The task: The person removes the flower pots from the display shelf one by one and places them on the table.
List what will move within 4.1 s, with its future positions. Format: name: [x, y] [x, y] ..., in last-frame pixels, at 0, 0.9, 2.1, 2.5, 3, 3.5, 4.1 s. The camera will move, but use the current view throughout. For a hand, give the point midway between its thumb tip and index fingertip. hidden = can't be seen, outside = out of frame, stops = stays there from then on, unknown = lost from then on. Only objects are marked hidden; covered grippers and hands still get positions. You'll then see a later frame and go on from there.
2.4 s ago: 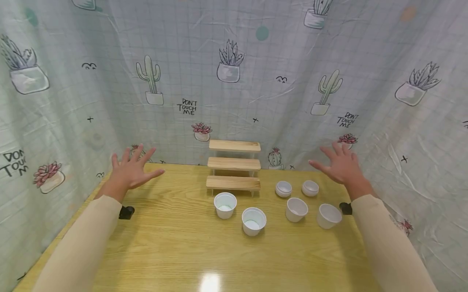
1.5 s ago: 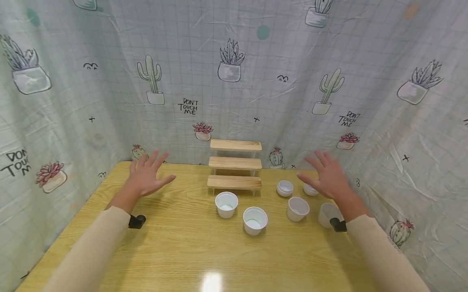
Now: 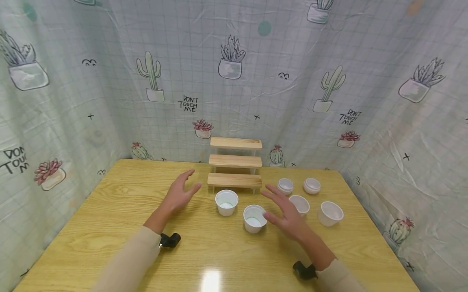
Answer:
left hand: [196, 177] [205, 177] stops
right hand: [261, 204] [258, 205] [254, 217] [254, 217] [254, 217] [253, 216] [254, 212]

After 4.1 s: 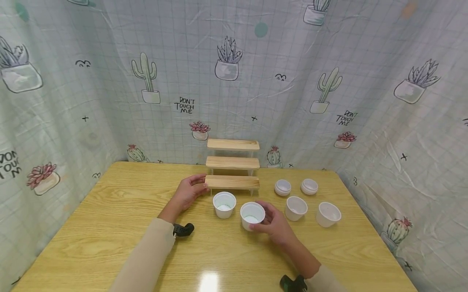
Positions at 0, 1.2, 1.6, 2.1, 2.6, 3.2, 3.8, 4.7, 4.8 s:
white plastic flower pot: [252, 216] [252, 205] [252, 202] [251, 196] [250, 188] [246, 181] [242, 175] [235, 165] [234, 164]
right hand: [251, 213] [251, 204] [251, 200] [250, 194] [249, 186] [246, 179] [242, 172] [235, 163] [234, 162]

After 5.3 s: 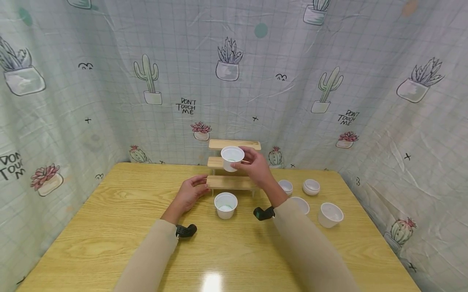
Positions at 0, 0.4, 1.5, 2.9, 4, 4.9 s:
white plastic flower pot: [232, 158] [230, 153] [226, 139] [224, 135] stops
right hand: [233, 156] [230, 151] [226, 136] [224, 132] [223, 133] [230, 135]

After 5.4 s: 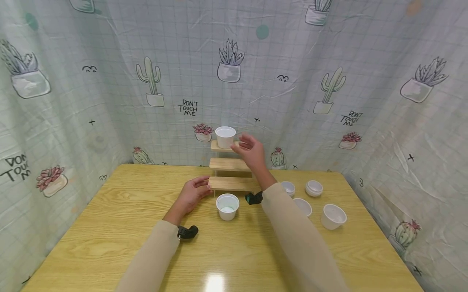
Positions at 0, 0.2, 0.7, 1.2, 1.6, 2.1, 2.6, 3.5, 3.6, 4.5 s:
right hand: [235, 140] [236, 145] [236, 159] [237, 173] [237, 183] [234, 192] [231, 200] [228, 203] stops

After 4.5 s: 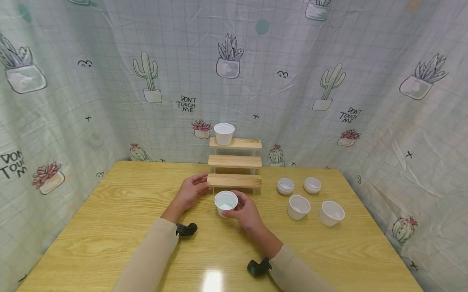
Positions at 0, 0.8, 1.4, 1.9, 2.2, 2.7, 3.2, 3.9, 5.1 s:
white plastic flower pot: [226, 204] [229, 204] [232, 204] [233, 204] [234, 203] [236, 202] [239, 197] [242, 192] [245, 184]
right hand: [225, 202] [228, 202] [230, 202] [232, 202] [232, 202] [235, 200] [237, 195] [241, 189] [244, 181]

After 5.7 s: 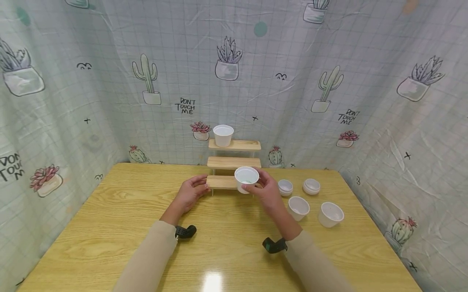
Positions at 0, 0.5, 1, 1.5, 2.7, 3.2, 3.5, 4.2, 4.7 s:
white plastic flower pot: [246, 179] [250, 171] [252, 165] [253, 160] [251, 149] [252, 144] [251, 142] [250, 137] [249, 136]
right hand: [245, 177] [250, 169] [252, 163] [253, 157] [252, 147] [253, 141] [252, 139] [250, 133] [249, 133]

